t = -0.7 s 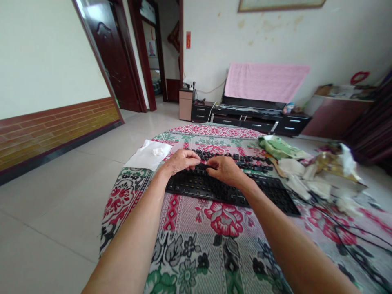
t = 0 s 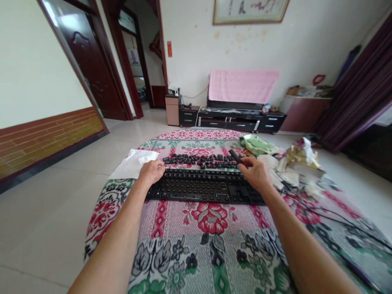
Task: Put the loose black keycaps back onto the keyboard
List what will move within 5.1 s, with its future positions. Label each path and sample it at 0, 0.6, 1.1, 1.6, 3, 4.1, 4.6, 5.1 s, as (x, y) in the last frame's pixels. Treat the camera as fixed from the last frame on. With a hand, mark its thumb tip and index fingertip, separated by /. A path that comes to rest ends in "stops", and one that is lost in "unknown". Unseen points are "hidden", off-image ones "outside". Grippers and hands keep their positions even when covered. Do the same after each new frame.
long black spacebar keycap: (236, 157) (244, 157) (217, 160) (186, 186) (185, 193) (195, 193) stops
left hand: (165, 167)/(165, 166) (171, 168)/(169, 168) (177, 166)/(176, 166) (177, 185)/(179, 186) (180, 189)/(179, 190) (194, 171)/(193, 169) stops
right hand: (241, 165)/(239, 162) (247, 165)/(247, 163) (225, 167)/(220, 164) (195, 190)/(189, 187) (197, 192)/(190, 190) (216, 170)/(212, 168) (212, 165)/(208, 165) (204, 166)/(200, 166)

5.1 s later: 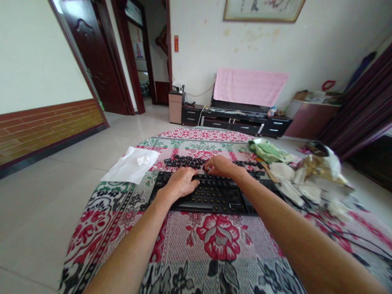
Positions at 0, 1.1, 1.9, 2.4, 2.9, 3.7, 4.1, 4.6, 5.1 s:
small black keycap: (205, 169) (203, 172) (219, 204) (217, 207) stops
small black keycap: hidden hidden hidden hidden hidden hidden (216, 170) (211, 173) (212, 177)
left hand: (199, 181)/(199, 176) (204, 174)/(206, 167) (210, 187)/(211, 186) (213, 202)/(213, 202) (214, 205)/(214, 205) (212, 189)/(211, 192) (211, 188)/(211, 191) (208, 177)/(208, 173) (210, 180)/(212, 175)
right hand: (211, 172)/(205, 171) (208, 175)/(201, 171) (225, 206)/(220, 201) (223, 209)/(218, 205) (222, 208)/(218, 208) (219, 172)/(215, 170) (218, 173)/(217, 172) (217, 172)/(214, 170) (215, 180)/(212, 177)

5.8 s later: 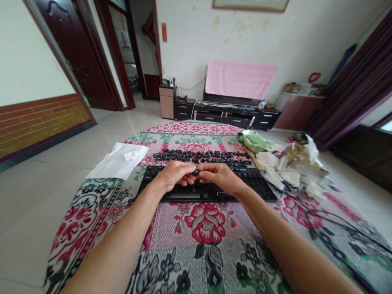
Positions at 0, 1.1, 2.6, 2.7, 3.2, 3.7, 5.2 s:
small black keycap: (196, 173) (213, 195) stops
small black keycap: hidden hidden hidden (209, 162) (209, 167) (205, 172) (219, 193)
left hand: (197, 167)/(196, 174) (208, 192)/(209, 193) (208, 182)/(206, 183) (208, 181)/(206, 183) (205, 172)/(204, 172) (204, 175)/(204, 176) (219, 194)/(216, 194)
right hand: (201, 175)/(196, 171) (219, 196)/(214, 197) (212, 163)/(208, 164) (212, 163)/(209, 164) (212, 167)/(208, 167) (209, 176)/(205, 173) (224, 194)/(229, 200)

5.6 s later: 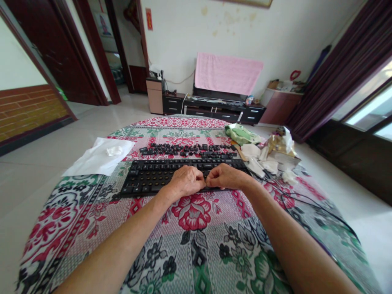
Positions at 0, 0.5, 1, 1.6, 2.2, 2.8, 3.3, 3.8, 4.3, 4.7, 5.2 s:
left hand: (204, 183)/(202, 185) (204, 182)/(202, 185) (202, 183)/(202, 185) (183, 161)/(184, 161) (180, 157)/(180, 161) (188, 158)/(188, 160) (188, 158)/(187, 161) (189, 158)/(188, 159) (199, 158)/(201, 156) (197, 159)/(198, 155) (199, 156)/(197, 158)
right hand: (210, 185)/(210, 187) (211, 183)/(209, 187) (211, 185)/(211, 188) (237, 161)/(237, 162) (235, 160)/(234, 162) (205, 152)/(207, 152) (200, 156)/(208, 149) unknown

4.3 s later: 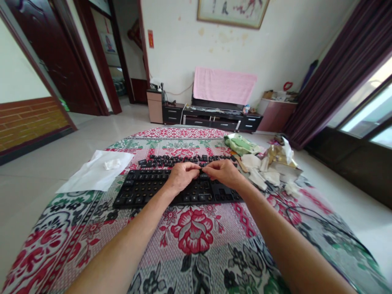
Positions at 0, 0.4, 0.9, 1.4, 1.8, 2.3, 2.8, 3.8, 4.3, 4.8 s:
small black keycap: (201, 169) (198, 168) (199, 169) (197, 171) (201, 170) (202, 172) (209, 180) (210, 197) stops
left hand: (199, 172)/(201, 169) (197, 172)/(198, 168) (199, 169)/(197, 171) (195, 166)/(196, 171) (197, 171)/(198, 170) (198, 173)/(200, 171) (206, 181)/(207, 181) (205, 182)/(202, 188) (205, 190)/(204, 193) (207, 195)/(206, 197)
right hand: (204, 169)/(205, 175) (199, 173)/(195, 166) (200, 174)/(196, 169) (202, 175)/(195, 168) (204, 175)/(199, 168) (203, 176)/(202, 169) (213, 184)/(208, 179) (217, 198)/(211, 196) stops

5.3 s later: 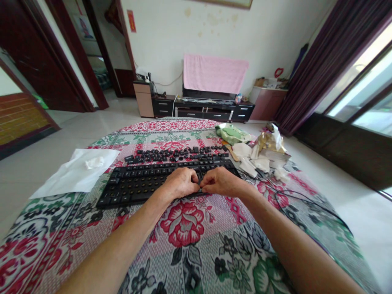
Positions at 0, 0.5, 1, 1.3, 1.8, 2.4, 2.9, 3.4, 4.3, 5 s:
small black keycap: hidden (200, 157) (200, 157) (198, 158) (193, 162) (191, 162) (191, 162) (191, 165) (189, 163) (189, 160)
left hand: (197, 187)/(198, 185) (198, 183)/(197, 185) (197, 182)/(197, 185) (197, 182)/(196, 185) (190, 166)/(192, 163) (190, 164)/(190, 161) (189, 164)/(189, 162) (189, 165)/(191, 166) (188, 163)/(189, 162) (185, 160)/(187, 158)
right hand: (206, 189)/(201, 191) (206, 156)/(204, 157) (201, 157)/(205, 157) (202, 157)/(205, 159) (199, 161)/(199, 166) (194, 169)/(190, 163) (194, 165)/(188, 163) (195, 166)/(189, 164) (191, 167)/(189, 160) (193, 165)/(190, 159)

